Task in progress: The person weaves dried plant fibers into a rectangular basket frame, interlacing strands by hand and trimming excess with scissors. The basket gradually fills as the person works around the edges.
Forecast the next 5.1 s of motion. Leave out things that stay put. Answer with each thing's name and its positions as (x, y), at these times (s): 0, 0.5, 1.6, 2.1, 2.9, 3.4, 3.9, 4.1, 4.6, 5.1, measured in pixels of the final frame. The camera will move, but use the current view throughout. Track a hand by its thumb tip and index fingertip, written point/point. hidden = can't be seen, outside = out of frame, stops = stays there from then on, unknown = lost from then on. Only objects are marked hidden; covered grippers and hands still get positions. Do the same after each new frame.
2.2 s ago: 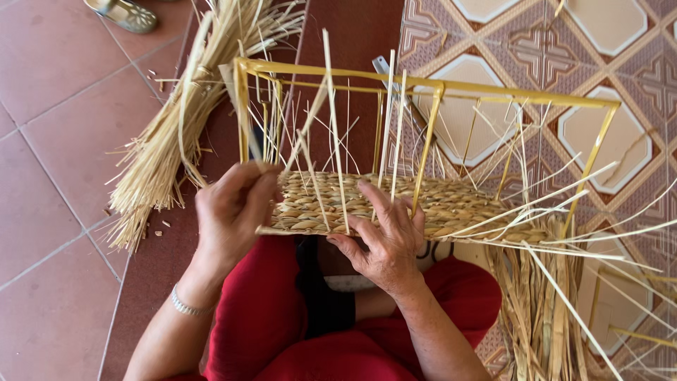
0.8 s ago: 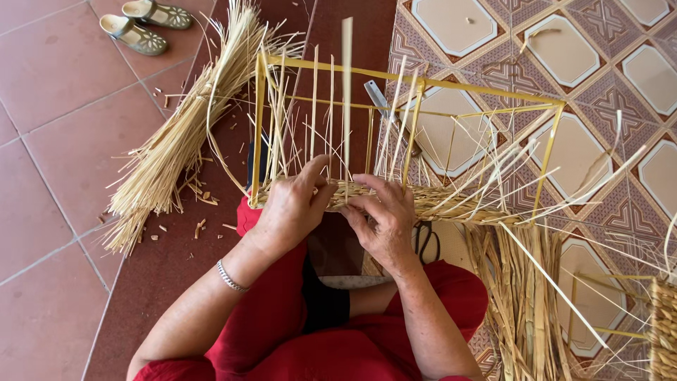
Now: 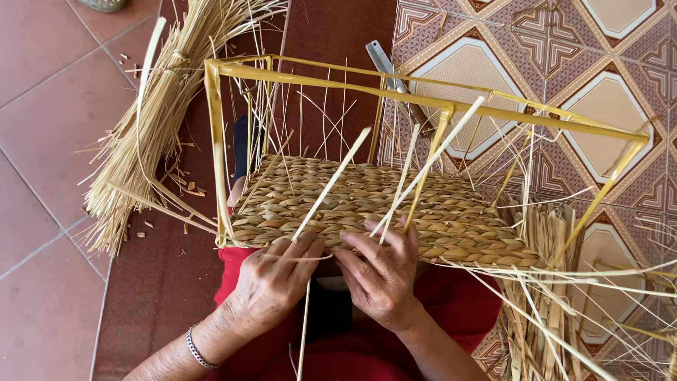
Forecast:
yellow wire basket frame with woven base: (391, 185) (389, 181) (392, 189) (392, 194) (398, 205) (398, 204) (395, 205) stops
left hand: (305, 264)/(319, 236) (310, 258)/(321, 237) (309, 262)/(324, 242) (323, 275)/(338, 248) (334, 283)/(347, 261) (335, 277)/(344, 257) (336, 284)/(346, 261) (335, 275)/(346, 258) (332, 274)/(344, 256) (329, 281)/(340, 260)
right hand: (334, 258)/(335, 252) (336, 269)/(334, 257) (348, 219)/(353, 211) (345, 194)/(347, 189) (339, 183)/(339, 178) (331, 176)/(329, 173) (334, 177)/(330, 174) (335, 177)/(331, 174) (337, 173)/(332, 171) (336, 169)/(330, 168)

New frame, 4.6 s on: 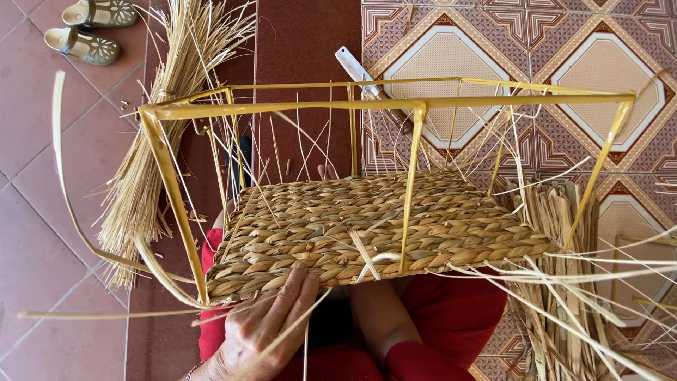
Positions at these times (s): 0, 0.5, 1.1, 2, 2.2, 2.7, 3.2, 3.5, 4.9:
yellow wire basket frame with woven base: (376, 203) (378, 204) (325, 147) (319, 188) (321, 182) (321, 188) (354, 163) (359, 154) (361, 154)
left hand: (303, 294)/(310, 274) (302, 301)/(307, 279) (270, 219)/(266, 214) (169, 202)/(169, 183) (186, 193)/(210, 189) (192, 148)/(196, 141) (214, 68)/(209, 74) (201, 74)/(167, 56) outside
right hand: (327, 178)/(323, 177) (325, 175)/(320, 175) (326, 237)/(322, 230) (215, 257)/(198, 250) (216, 248)/(200, 241) (208, 257)/(193, 253) (201, 249)/(190, 249) (186, 250)/(203, 239) unknown

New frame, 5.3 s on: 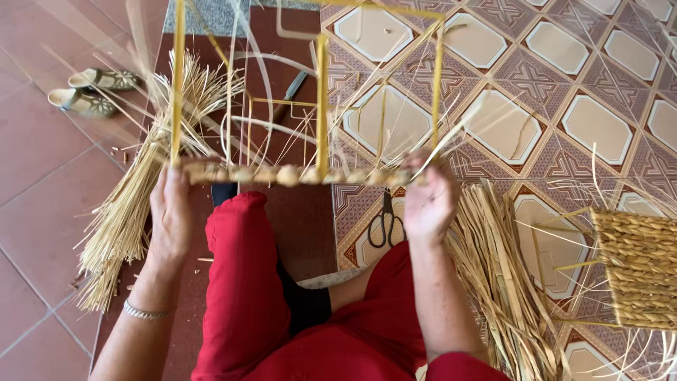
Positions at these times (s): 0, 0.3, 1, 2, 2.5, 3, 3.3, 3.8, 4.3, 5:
yellow wire basket frame with woven base: (305, 122) (291, 154) (303, 164) (295, 164) (295, 168) (285, 166) (286, 176) (298, 170) (304, 168) (293, 163)
thin loose fiber strand: hidden hidden hidden hidden hidden hidden hidden hidden outside (147, 340)
left hand: (173, 164)/(209, 160) (171, 215)/(188, 199) (302, 263)/(301, 248) (354, 238)/(355, 223) (349, 242)/(357, 228) (340, 211)/(338, 176) (345, 217)/(347, 184) (274, 166)/(281, 140) (49, 121)/(75, 107) (141, 275)/(132, 272)
right hand: (435, 164)/(417, 164) (405, 197)/(410, 179) (385, 217)/(379, 196) (355, 221)/(362, 158) (385, 231)/(418, 176) (407, 141)/(401, 134) (385, 142)/(389, 124) (402, 140)/(410, 126) (408, 140)/(414, 125) (406, 131)/(413, 117)

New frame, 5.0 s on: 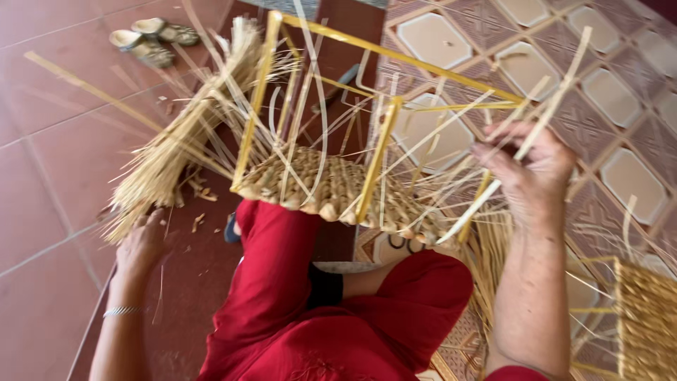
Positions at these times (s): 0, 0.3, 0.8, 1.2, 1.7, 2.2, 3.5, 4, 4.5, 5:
yellow wire basket frame with woven base: (360, 148) (367, 149) (365, 148) (369, 145) (361, 154) (362, 151) (373, 149) (376, 154) (374, 160) (377, 154)
thin loose fiber strand: (161, 286) (164, 272) (170, 250) (175, 229) stops
left hand: (171, 222)/(162, 217) (295, 227)/(296, 215) (353, 194)/(377, 162) (316, 181)/(325, 142) (395, 236)/(361, 222) (406, 199)/(401, 197) (381, 126)/(389, 130) (389, 129)/(382, 128) (391, 128)/(390, 129) (393, 121)/(395, 121)
right hand: (480, 143)/(491, 130) (470, 137)/(487, 113) (467, 131)/(487, 107) (470, 123)/(488, 119) (453, 132)/(474, 124) (446, 132)/(469, 119) (397, 299)/(407, 283) (359, 205)/(372, 205) (363, 205)/(378, 203) (366, 200)/(377, 209)

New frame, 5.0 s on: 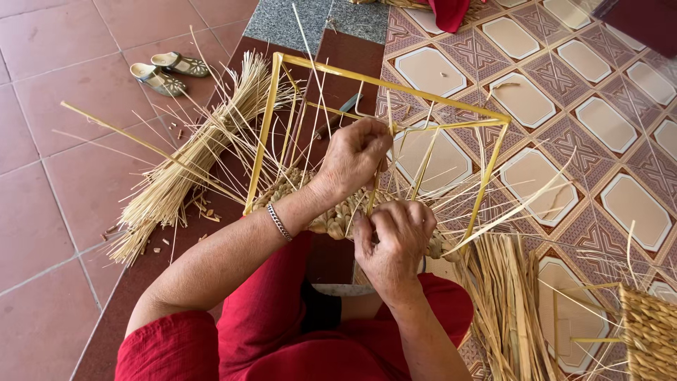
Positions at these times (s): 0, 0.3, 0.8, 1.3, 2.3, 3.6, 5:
left hand: (385, 139)/(386, 138) (387, 136)/(391, 132) (263, 181)/(270, 176) (312, 210)/(308, 204) (325, 210)/(336, 183) (329, 188)/(315, 145) (354, 169)/(360, 161)
right hand: (360, 212)/(371, 221) (370, 206)/(377, 217) (381, 202)/(386, 218) (382, 197)/(390, 209) (356, 213)/(364, 207) (368, 189)/(368, 172) (361, 194)/(358, 188)

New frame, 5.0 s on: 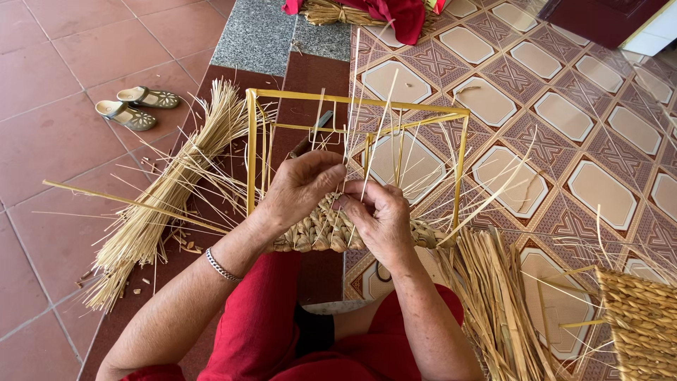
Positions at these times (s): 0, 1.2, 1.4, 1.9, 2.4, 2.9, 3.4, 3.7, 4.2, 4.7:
yellow wire basket frame with woven base: (354, 185) (354, 180) (358, 174) (354, 169) (359, 165) (360, 169) (360, 166) (363, 167) (362, 169) (359, 172)
left hand: (335, 175)/(339, 168) (303, 187)/(296, 130) (279, 214)/(259, 149) (304, 237)/(301, 227) (296, 222)/(299, 222) (291, 225)/(303, 233) (258, 213)/(278, 227) (283, 202)/(288, 200) (316, 177)/(319, 170) (322, 171)/(320, 182)
right hand: (343, 199)/(340, 194) (321, 220)/(321, 218) (331, 226)/(336, 223) (331, 218)/(334, 216) (352, 216)/(355, 221) (336, 221)/(345, 221) (325, 232)/(330, 229) (327, 228)/(329, 220) (329, 222)/(325, 207) (322, 224)/(321, 215)

